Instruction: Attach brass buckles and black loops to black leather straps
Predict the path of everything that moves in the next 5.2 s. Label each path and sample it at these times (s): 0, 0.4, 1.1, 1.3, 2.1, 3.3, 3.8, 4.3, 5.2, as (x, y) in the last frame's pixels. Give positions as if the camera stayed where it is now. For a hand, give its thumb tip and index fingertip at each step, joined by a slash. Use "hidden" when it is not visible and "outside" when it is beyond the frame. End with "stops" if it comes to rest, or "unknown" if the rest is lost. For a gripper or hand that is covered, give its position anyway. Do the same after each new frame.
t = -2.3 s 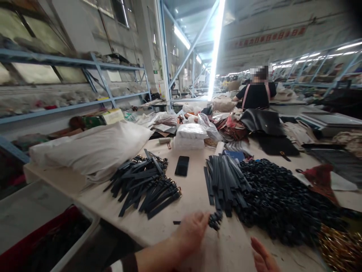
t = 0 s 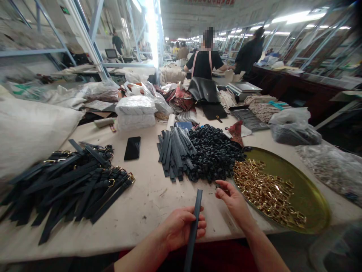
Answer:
black leather strap: (193, 229) (187, 237) (190, 243) (196, 220) (197, 216) (200, 221) (195, 214) (194, 213) hidden
small black loop: (221, 188) (213, 207) (213, 210) (207, 209) (210, 214) (205, 222) hidden hidden hidden
left hand: (198, 224)/(203, 210) (200, 229)/(204, 220) (201, 236)/(202, 234) (198, 225)/(198, 232) (197, 220)/(199, 230) (203, 225)/(202, 236) (205, 219)/(204, 218) (201, 218)/(200, 223) unknown
right hand: (218, 188)/(217, 182) (214, 207)/(215, 203) (215, 207)/(213, 204) (213, 210)/(213, 208) (212, 211)/(213, 210) (211, 222)/(209, 218) (229, 202)/(225, 199) (239, 182)/(240, 188) unknown

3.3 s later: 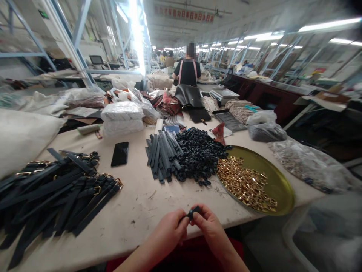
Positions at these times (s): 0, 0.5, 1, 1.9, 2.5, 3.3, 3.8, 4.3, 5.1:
black leather strap: (187, 217) (184, 211) (184, 212) hidden hidden (190, 220) (186, 221) (186, 231) (185, 215)
brass buckle: hidden hidden (219, 176) hidden hidden (189, 226) (188, 228) (188, 228) hidden
left hand: (188, 218)/(188, 228) (190, 212)/(190, 213) (187, 212)/(186, 218) unknown
right hand: (195, 214)/(194, 211) (211, 195)/(209, 193) (219, 176)/(221, 182) unknown

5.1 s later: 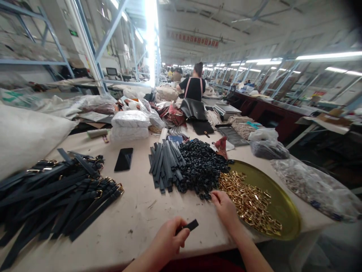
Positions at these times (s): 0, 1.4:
black leather strap: (186, 228) (185, 240)
small black loop: (210, 196) (191, 237)
left hand: (187, 233)/(188, 237) (183, 243)/(181, 254)
right hand: (211, 198)/(209, 199) (192, 237)/(197, 243)

